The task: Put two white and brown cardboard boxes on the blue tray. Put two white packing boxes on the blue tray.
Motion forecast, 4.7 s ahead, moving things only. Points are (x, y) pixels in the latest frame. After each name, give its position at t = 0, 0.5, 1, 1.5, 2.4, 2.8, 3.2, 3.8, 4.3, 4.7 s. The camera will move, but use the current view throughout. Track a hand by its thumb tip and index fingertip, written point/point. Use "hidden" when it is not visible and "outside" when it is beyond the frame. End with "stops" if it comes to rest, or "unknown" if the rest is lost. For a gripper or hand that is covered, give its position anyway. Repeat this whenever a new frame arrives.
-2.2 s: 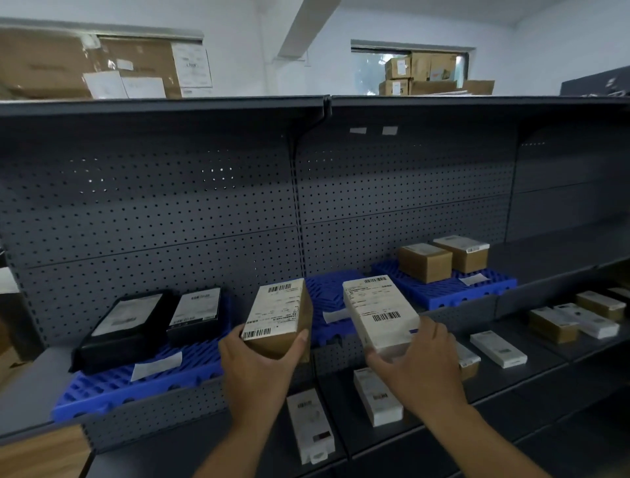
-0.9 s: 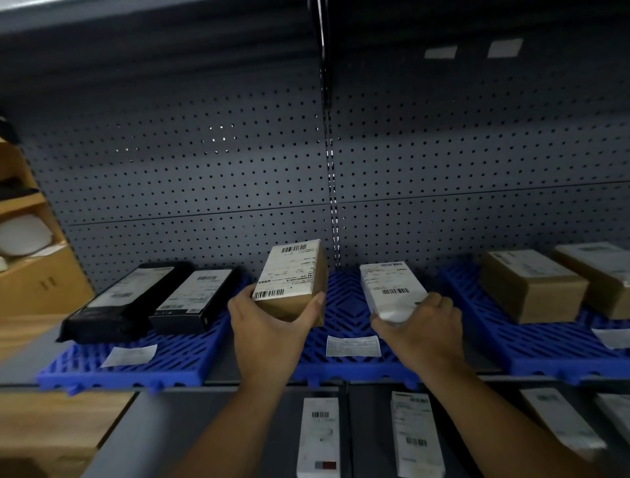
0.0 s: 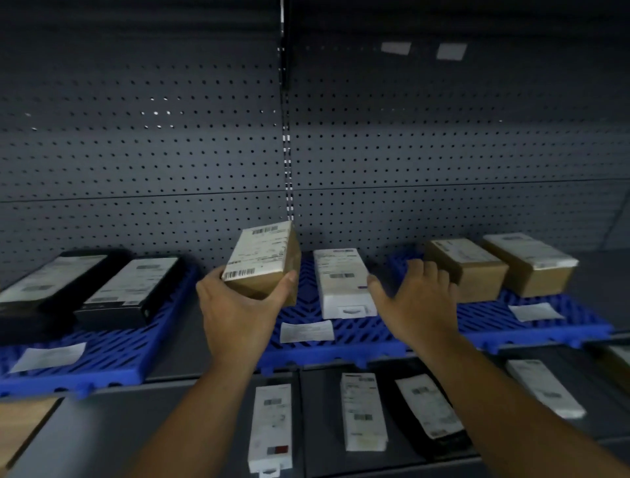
brown cardboard box with white label: (264, 260) (371, 229) (443, 231) (439, 226) (441, 227) (449, 226) (454, 231) stops
left hand: (299, 274)/(233, 260) (456, 236)/(372, 229) (542, 236)/(463, 230) (535, 231)/(465, 226) (536, 231)/(459, 221) (547, 227)/(464, 221) (547, 238)/(504, 225) (614, 376)/(601, 366) (422, 412)/(398, 394) (309, 426)/(288, 398)
right hand: (375, 276)/(417, 263) (507, 254)/(526, 239) (572, 243)/(585, 234) (574, 241)/(582, 233) (567, 234)/(572, 232) (575, 238)/(579, 236) (591, 251)/(597, 244) outside (453, 414)/(448, 390) (378, 426)/(395, 396)

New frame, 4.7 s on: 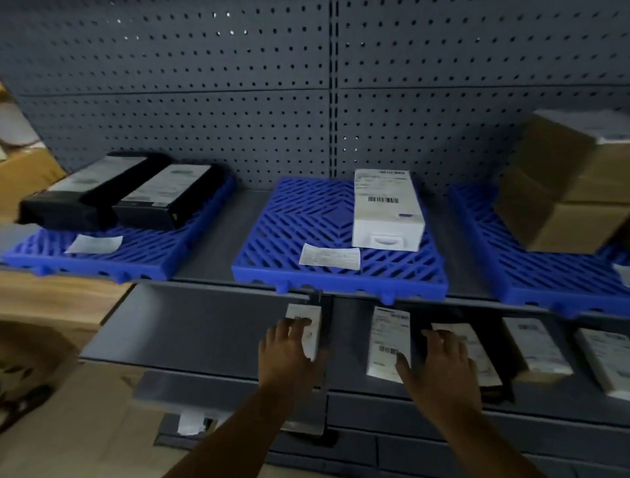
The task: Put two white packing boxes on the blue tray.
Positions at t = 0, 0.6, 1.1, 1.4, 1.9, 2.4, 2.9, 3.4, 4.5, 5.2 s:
white box with hang tab and red mark: (303, 328) (302, 330) (298, 329) (285, 342) (208, 398) (33, 447) (60, 252) (288, 167) (297, 188) (290, 199)
white box with shipping label: (389, 343) (390, 338) (385, 333) (378, 336) (314, 367) (179, 368) (253, 192) (389, 153) (384, 178) (382, 178)
left hand: (326, 347)/(310, 319) (320, 357)/(302, 325) (316, 358)/(298, 325) (306, 374)/(284, 337) (228, 444)/(200, 400) outside/(14, 446) (86, 286)/(38, 234) (316, 196)/(277, 166) (317, 207)/(285, 183) (321, 169)/(298, 162)
right hand: (398, 362)/(424, 339) (364, 355)/(400, 330) (360, 360)/(399, 319) (355, 377)/(397, 324) (284, 448)/(322, 357) outside/(179, 360) (194, 248)/(272, 152) (363, 173)/(413, 124) (348, 184)/(399, 160) (352, 155)/(404, 146)

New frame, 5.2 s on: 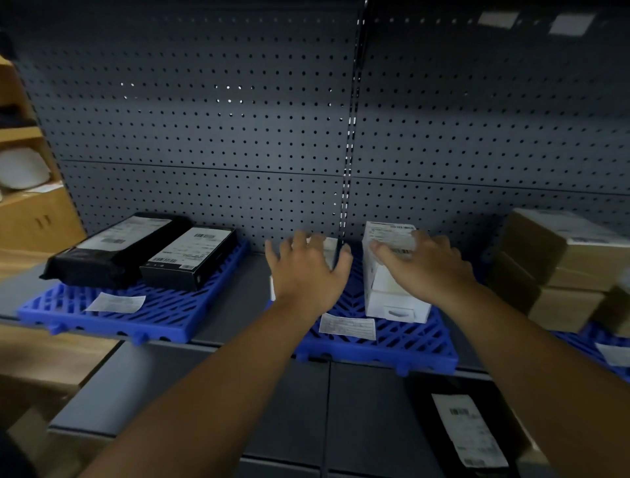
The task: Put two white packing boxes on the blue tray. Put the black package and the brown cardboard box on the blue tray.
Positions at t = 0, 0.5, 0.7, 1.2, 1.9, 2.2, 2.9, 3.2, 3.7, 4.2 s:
black plastic package with white label: (468, 430) (468, 430) (468, 430) (468, 430) (468, 430) (468, 430) (474, 429) (487, 438) outside outside
small brown cardboard box with white label: (533, 426) (533, 426) (533, 426) (533, 426) (533, 426) (533, 426) (528, 418) (549, 429) outside outside
left hand: (344, 247)/(320, 237) (485, 268)/(472, 253) (597, 331)/(578, 310) outside outside/(602, 417) (549, 432)/(505, 396) (511, 463)/(463, 410) (521, 477)/(481, 416) outside/(559, 447) outside
right hand: (374, 239)/(412, 231) (496, 295)/(511, 287) (619, 362)/outside outside outside (606, 447)/(615, 410) (521, 440)/(539, 411) (542, 450)/(565, 416) outside outside

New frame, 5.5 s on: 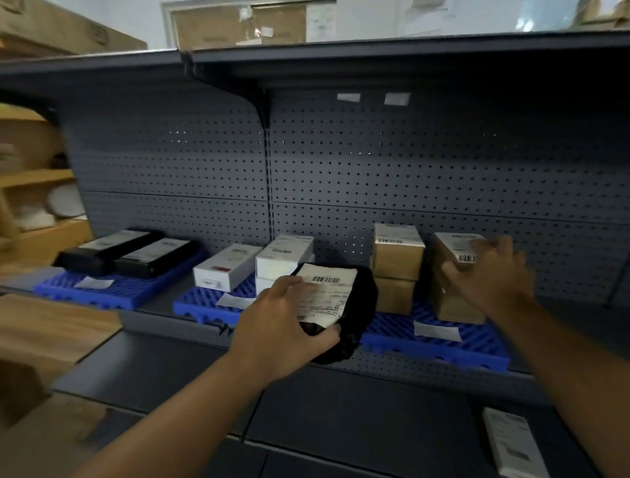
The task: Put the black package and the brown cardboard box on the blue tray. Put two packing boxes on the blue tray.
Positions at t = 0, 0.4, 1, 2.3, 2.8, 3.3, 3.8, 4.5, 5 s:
black plastic package with white label: (335, 306) (339, 306) (204, 284) (150, 229) (159, 241) (155, 241) stops
left hand: (341, 328)/(318, 280) (344, 324)/(317, 284) (201, 301)/(185, 265) (138, 229)/(145, 219) (145, 242)/(145, 230) (141, 244)/(148, 230) (180, 238)/(202, 233) (387, 382)/(415, 355) outside
right hand: (447, 263)/(479, 251) (449, 252)/(482, 245) (267, 244)/(287, 226) (181, 225)/(197, 224) (188, 227)/(203, 227) (189, 229)/(204, 229) (222, 245)/(240, 238) (450, 412)/(486, 409) outside

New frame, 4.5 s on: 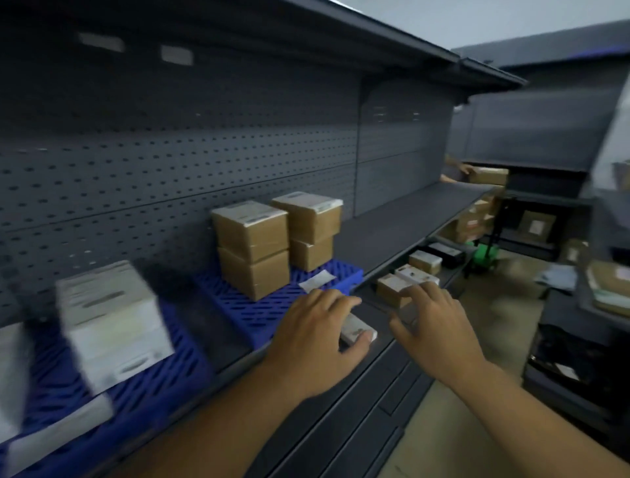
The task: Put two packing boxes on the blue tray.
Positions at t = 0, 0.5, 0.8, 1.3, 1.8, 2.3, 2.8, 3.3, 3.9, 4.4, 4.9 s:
flat white box with shipping label: (356, 329) (356, 329) (356, 329) (356, 329) (356, 329) (357, 321) (352, 327) (372, 315) (409, 410) outside outside
small brown cardboard box with white label: (394, 289) (394, 289) (394, 289) (394, 289) (394, 289) (393, 291) (390, 295) (389, 294) (376, 344) (358, 404) (296, 388)
left hand: (372, 328)/(361, 297) (453, 296)/(441, 280) (445, 275)/(434, 266) (435, 277)/(419, 274) (416, 277)/(400, 275) (380, 311)/(351, 305) (376, 328)/(356, 312) (404, 317)/(379, 302) (448, 384)/(415, 390) outside (349, 450)/(269, 471)
right hand: (393, 319)/(405, 300) (466, 288)/(476, 276) (467, 273)/(475, 262) (473, 265)/(472, 255) (457, 263)/(454, 260) (401, 286)/(399, 266) (398, 299)/(393, 276) (411, 298)/(396, 274) (420, 353)/(381, 319) (417, 418)/(366, 375) (352, 410)/(295, 347)

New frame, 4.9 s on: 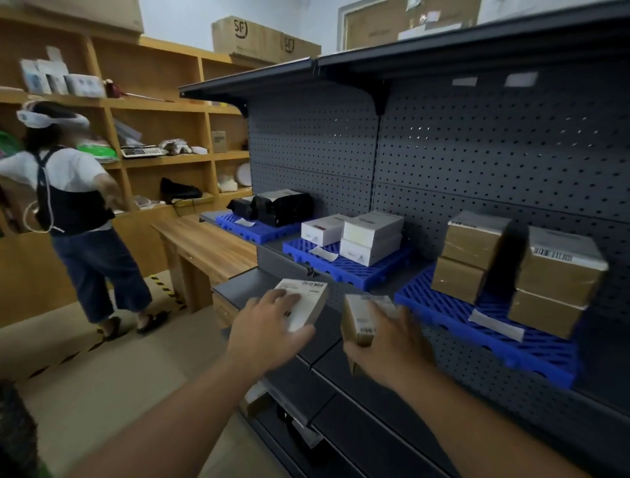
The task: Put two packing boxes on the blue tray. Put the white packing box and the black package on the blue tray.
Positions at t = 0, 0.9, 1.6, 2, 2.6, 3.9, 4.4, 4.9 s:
flat white box with shipping label: (300, 304) (430, 182) (422, 192) (374, 185) (319, 202) (306, 200) hidden hidden
small brown cardboard box with white label: (366, 323) (537, 201) (553, 215) (580, 222) (580, 222) (580, 222) (580, 222) hidden
left hand: (314, 317)/(301, 287) (439, 194)/(423, 176) (427, 199)/(418, 184) (376, 194)/(371, 182) (330, 212)/(332, 201) (364, 193)/(373, 186) (572, 377)/(609, 370) outside
right hand: (345, 333)/(372, 292) (510, 197)/(552, 179) (523, 197)/(574, 182) (435, 177)/(467, 161) (359, 200)/(379, 188) (393, 216)/(413, 205) outside unknown

